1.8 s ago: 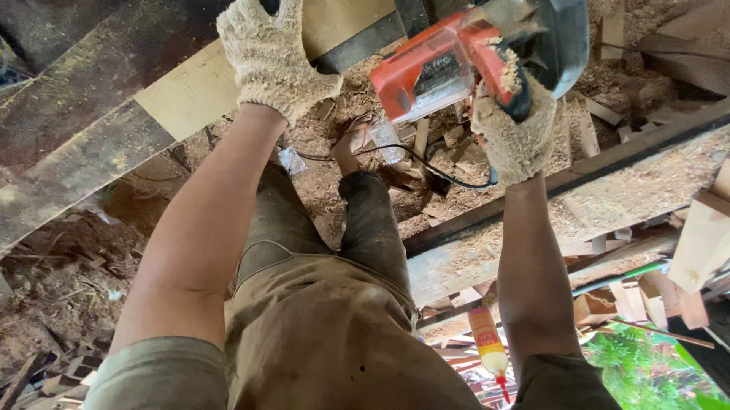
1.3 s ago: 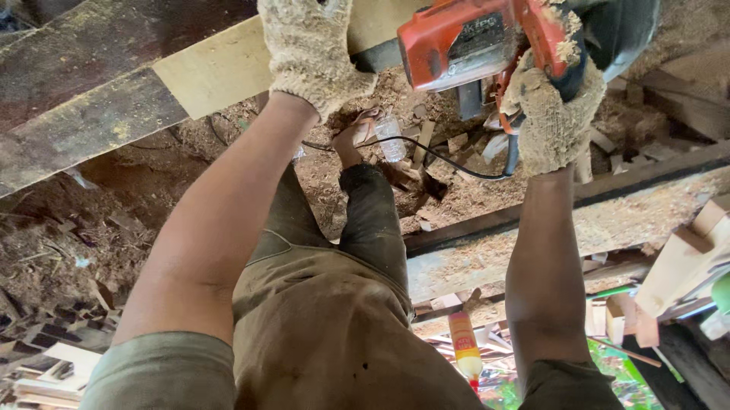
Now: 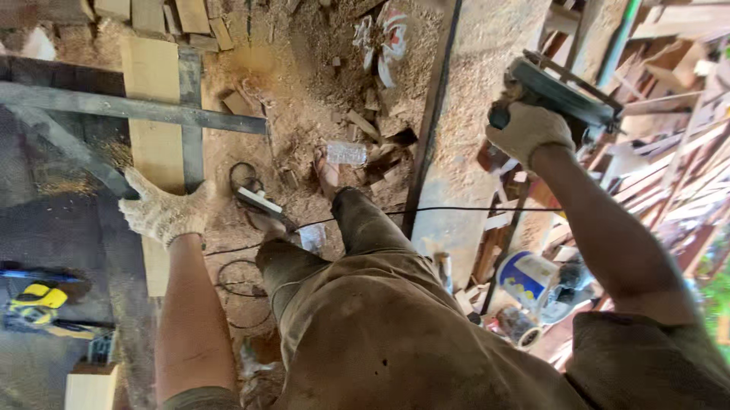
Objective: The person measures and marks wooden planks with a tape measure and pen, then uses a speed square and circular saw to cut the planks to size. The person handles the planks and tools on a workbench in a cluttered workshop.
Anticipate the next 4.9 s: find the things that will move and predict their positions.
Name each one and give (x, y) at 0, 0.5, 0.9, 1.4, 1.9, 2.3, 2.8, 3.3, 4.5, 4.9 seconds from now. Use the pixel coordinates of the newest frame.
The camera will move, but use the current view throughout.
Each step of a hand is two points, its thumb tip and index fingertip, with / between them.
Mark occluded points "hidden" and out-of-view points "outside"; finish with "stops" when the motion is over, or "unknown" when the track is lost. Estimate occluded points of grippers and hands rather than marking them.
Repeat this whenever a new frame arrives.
red and grey circular saw: (559, 102) (526, 142) (523, 151) (438, 169) (438, 169) (438, 169) (438, 169) (438, 169) (438, 169) hidden
dark metal triangular square guide: (131, 114) (135, 120) (139, 99) (141, 189) (109, 251) outside (27, 133) outside (30, 221) (30, 221)
light wooden plank: (154, 148) (154, 148) (154, 148) (154, 148) (154, 148) (154, 148) (154, 148) (154, 148) (213, 192) (62, 224)
left hand: (211, 180)/(138, 164) (222, 187)/(135, 170) (225, 180)/(139, 156) (228, 247)/(150, 236) (187, 283)/(139, 295) (144, 288)/(141, 283) (164, 295)/(157, 293) (196, 306)/(189, 303) (211, 286)/(223, 283) (196, 267)/(175, 247)
right hand: (487, 127)/(507, 127) (468, 168)/(478, 170) (456, 174)/(478, 167) (252, 207)/(253, 180) (195, 230)/(210, 218) (100, 173)/(115, 176) (92, 141)/(113, 149) (62, 113)/(91, 106) (228, 207)/(219, 191) (125, 225)/(134, 198)

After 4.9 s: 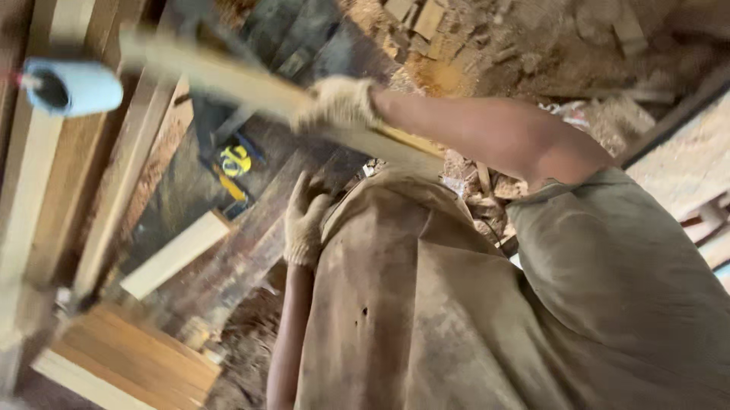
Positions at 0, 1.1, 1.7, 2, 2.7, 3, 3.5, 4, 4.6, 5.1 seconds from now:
light wooden plank: (285, 100) (311, 56) (338, 15) (294, 50) (348, 105) (335, 72) stops
left hand: (324, 194)/(306, 170) (338, 156)/(283, 107) (324, 160)/(306, 138) (339, 190)/(325, 184) (298, 223)/(294, 214) (258, 203)/(264, 198) (197, 158)/(208, 157) (223, 181)/(229, 177) (235, 183)/(239, 178) (239, 184)/(241, 179)
right hand: (302, 128)/(306, 112) (314, 62)/(309, 14) (336, 21)/outside (346, 104)/(338, 61) (351, 107)/(331, 92) (280, 194)/(269, 174) (227, 365)/(179, 356) (264, 338)/(229, 326) (215, 327)/(175, 318) (229, 337)/(199, 327)

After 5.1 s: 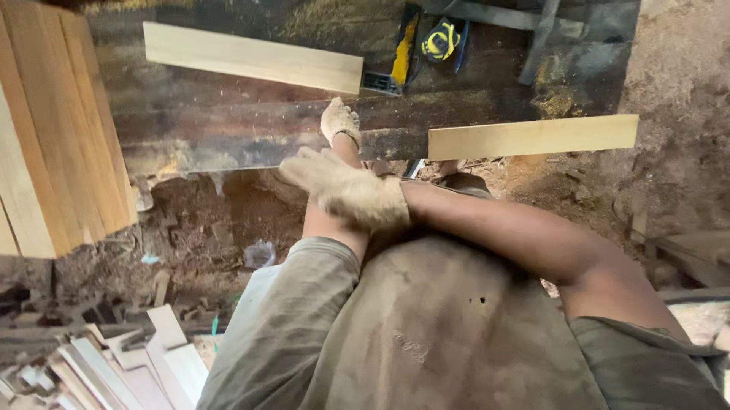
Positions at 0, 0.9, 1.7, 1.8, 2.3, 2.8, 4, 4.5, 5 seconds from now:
left hand: (337, 103)/(346, 104) (344, 106)/(351, 103) (366, 159)/(360, 160) (362, 160)/(357, 162) (403, 109)/(397, 111) (396, 176)/(392, 176) (450, 175)/(447, 172) (458, 185)/(453, 181) (467, 177)/(463, 178)
right hand: (326, 247)/(290, 207) (321, 265)/(286, 230) (518, 214)/(516, 229) (504, 216)/(501, 233) (485, 224)/(485, 231) (525, 216)/(529, 227) (532, 142)/(524, 120) (537, 144)/(522, 111) (544, 150)/(535, 109)

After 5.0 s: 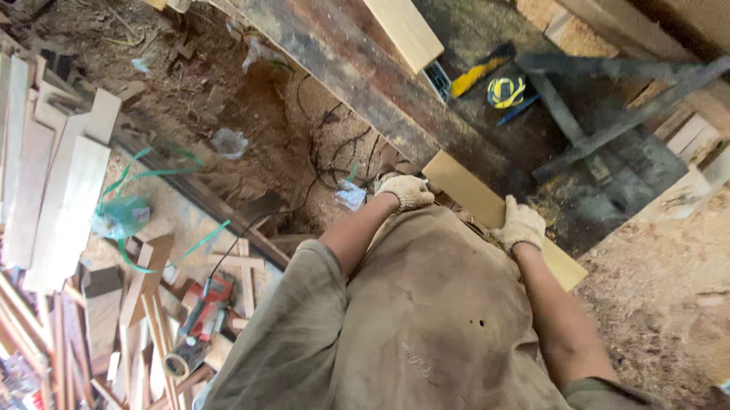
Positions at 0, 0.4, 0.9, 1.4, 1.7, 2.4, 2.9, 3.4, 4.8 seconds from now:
light wooden plank: (502, 219) (518, 248) (493, 213) stops
yellow and black tape measure: (505, 92) (505, 92) (505, 92) (526, 98) (514, 115) (301, 165) (236, 162) (147, 181) (140, 99)
left hand: (433, 198)/(425, 197) (412, 178)/(402, 178) (386, 167)/(377, 168) (341, 222)/(341, 226) (321, 246)/(321, 248) (293, 146)/(314, 156) (236, 153)/(238, 133) (190, 174)/(206, 168) (171, 85)/(173, 99)
right hand: (489, 231)/(510, 200) (490, 217)/(508, 202) (479, 187)/(478, 185) (501, 119)/(533, 86) (506, 127)/(523, 99) (333, 153)/(329, 135) (241, 149)/(241, 143) outside unknown

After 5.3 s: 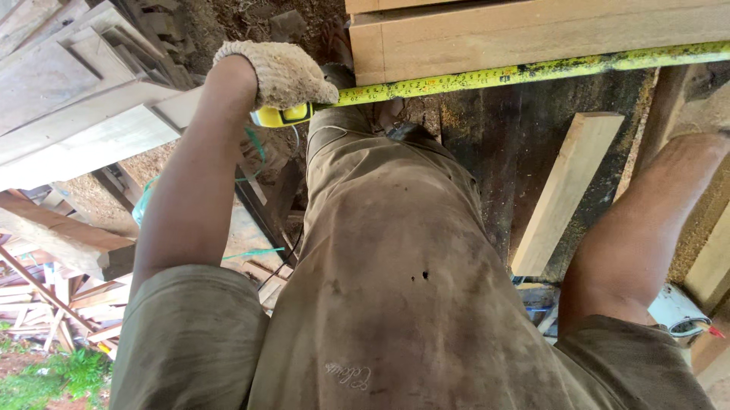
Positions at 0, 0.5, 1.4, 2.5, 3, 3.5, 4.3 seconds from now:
yellow and black tape measure: (282, 114) (283, 123) (259, 153) (228, 143) (282, 129) (253, 68) (260, 44)
left hand: (297, 108)/(283, 108) (327, 113)/(315, 110) (285, 133)/(299, 134) (285, 130)/(269, 127) (298, 110)/(293, 114) (311, 69)/(324, 60) (308, 36)/(309, 32)

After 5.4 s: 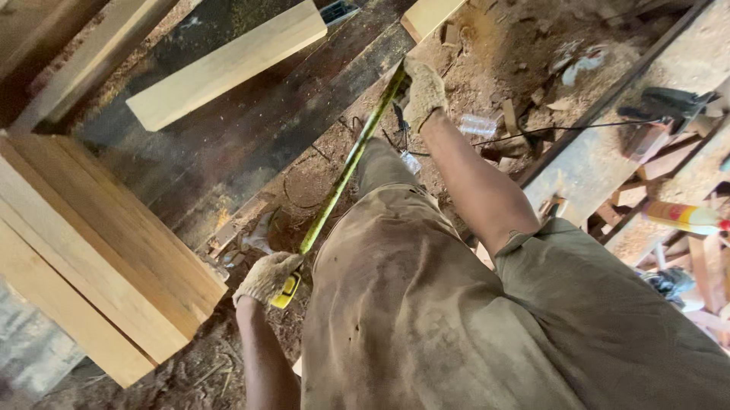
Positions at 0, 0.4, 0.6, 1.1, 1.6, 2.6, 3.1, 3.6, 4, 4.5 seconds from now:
yellow and black tape measure: (285, 289) (330, 194) (362, 149) (398, 102) (404, 105) (400, 123) (397, 122) (400, 105) (396, 106) (401, 100)
left hand: (300, 261)/(301, 264) (345, 171)/(340, 182) (381, 128)/(377, 133) (421, 70)/(410, 84) (431, 56)/(426, 65) (419, 74)/(409, 89) stops
right hand: (411, 67)/(408, 71) (497, 24)/(494, 24) outside outside outside outside outside outside outside outside

